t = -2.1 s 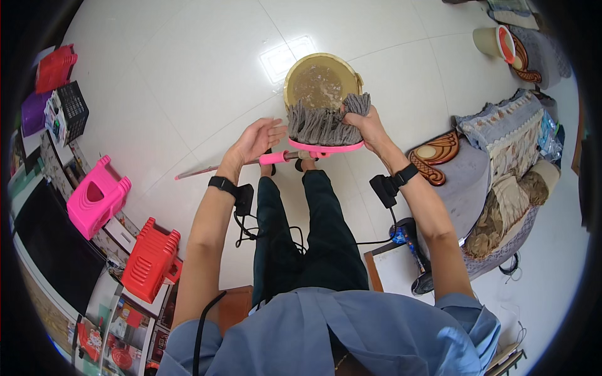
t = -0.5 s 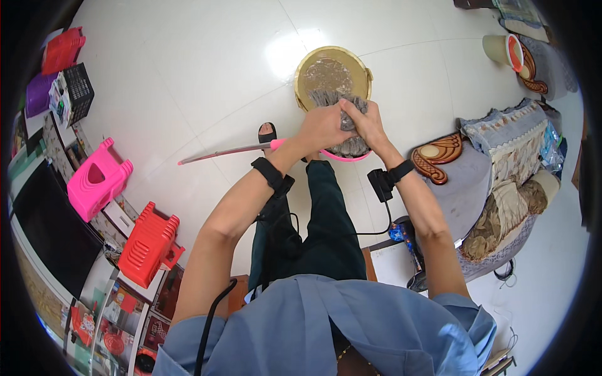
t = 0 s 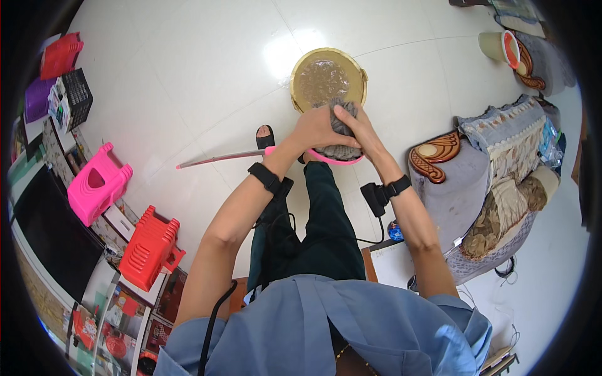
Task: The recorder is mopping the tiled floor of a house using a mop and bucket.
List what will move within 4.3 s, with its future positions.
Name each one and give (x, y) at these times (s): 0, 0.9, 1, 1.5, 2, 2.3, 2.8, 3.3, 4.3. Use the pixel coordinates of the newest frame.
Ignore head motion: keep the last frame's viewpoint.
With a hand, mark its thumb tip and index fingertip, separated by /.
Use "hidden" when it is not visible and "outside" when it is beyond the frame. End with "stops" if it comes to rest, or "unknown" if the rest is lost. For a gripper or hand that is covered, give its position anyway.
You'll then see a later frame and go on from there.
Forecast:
pink mop with gray strands and steel handle: (339, 136) (340, 152) (342, 149) (344, 154) (347, 155) (349, 149) (359, 153) (366, 157) (362, 149)
left hand: (352, 143)/(342, 116) (340, 177)/(342, 152) (343, 173)/(343, 144) (351, 159)/(343, 136) (356, 154)/(348, 132) (360, 143)/(342, 110) (373, 161)/(349, 120) (379, 154)/(366, 120) (368, 139)/(355, 111)
right hand: (339, 107)/(339, 101) (371, 83)/(330, 84) (376, 81)/(333, 81) (331, 100)/(334, 113) (335, 98)/(338, 109) (334, 135)/(336, 104) (351, 133)/(358, 128) (365, 125)/(371, 122) (358, 103)/(363, 112)

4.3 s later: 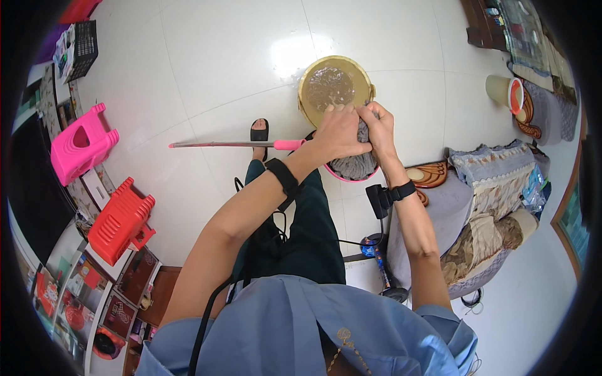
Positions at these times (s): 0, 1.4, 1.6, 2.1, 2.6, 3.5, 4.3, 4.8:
pink mop with gray strands and steel handle: (356, 155) (338, 90) (335, 80) (372, 58) hidden hidden hidden hidden
left hand: (363, 146)/(355, 117) (217, 132)/(210, 128) (189, 110)/(190, 102) unknown
right hand: (361, 109)/(364, 119) (231, 123)/(226, 109) (212, 100)/(211, 82) (322, 27)/(323, 24) outside unknown

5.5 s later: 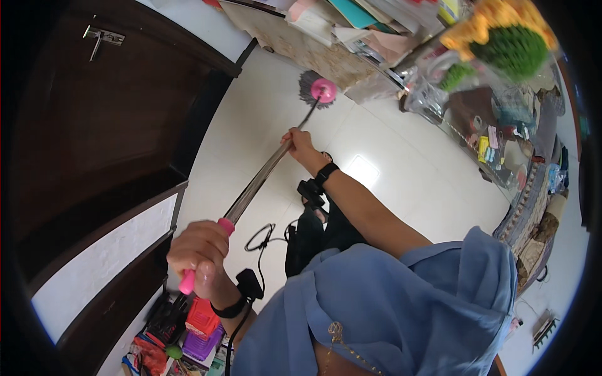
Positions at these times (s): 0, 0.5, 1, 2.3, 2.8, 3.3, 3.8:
pink mop with gray strands and steel handle: (323, 91) (360, 168) (272, 119) (412, 203) (448, 171) (453, 124) (461, 146)
left hand: (208, 262)/(209, 268) (234, 317)/(227, 317) (284, 292)/(276, 299) (379, 286)/(357, 286) (386, 369)/(365, 341) (464, 245)/(434, 248) (426, 238)/(420, 236)
right hand: (289, 131)/(288, 134) (309, 171)/(308, 171) (259, 151)/(259, 153) (379, 175)/(381, 177) (375, 147)/(376, 151) (377, 126)/(375, 128) (402, 148)/(402, 148)

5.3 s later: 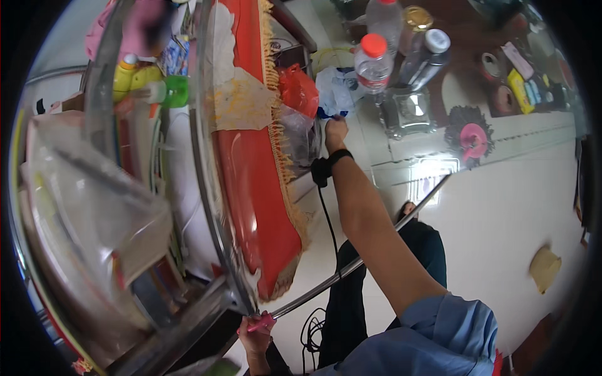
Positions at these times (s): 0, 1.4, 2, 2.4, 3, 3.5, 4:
pink mop with gray strands and steel handle: (472, 140) (469, 136) (467, 136) (467, 137) (492, 186) (425, 302) (319, 241)
blue and white plastic bag: (336, 93) (294, 117) (289, 116) (292, 113) (308, 163) hidden hidden
left hand: (242, 320)/(251, 319) (235, 304)/(242, 293) (236, 312)/(241, 300) (233, 318)/(235, 303) (268, 350)/(285, 358) outside outside
right hand: (330, 123)/(335, 116) (241, 131)/(239, 127) (237, 161)/(236, 157) (270, 139)/(265, 133) (429, 217)/(414, 224) (348, 277)/(353, 285) (310, 236)/(315, 241)

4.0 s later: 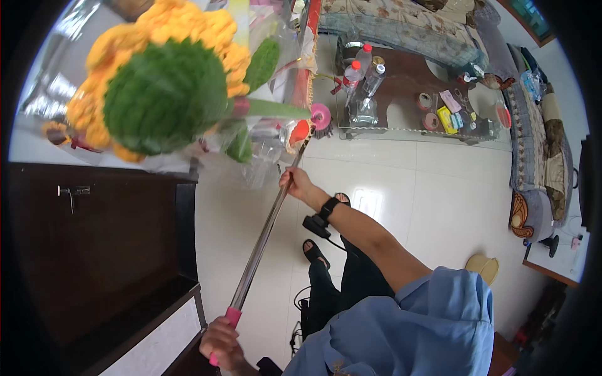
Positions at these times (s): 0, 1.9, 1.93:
pink mop with gray strands and steel handle: (319, 118) (403, 218) (402, 214)
left hand: (219, 352)/(228, 349) (270, 310)/(268, 316) (259, 319)/(261, 320)
right hand: (287, 169)/(290, 172) (354, 223)/(356, 226) (351, 222)/(353, 226)

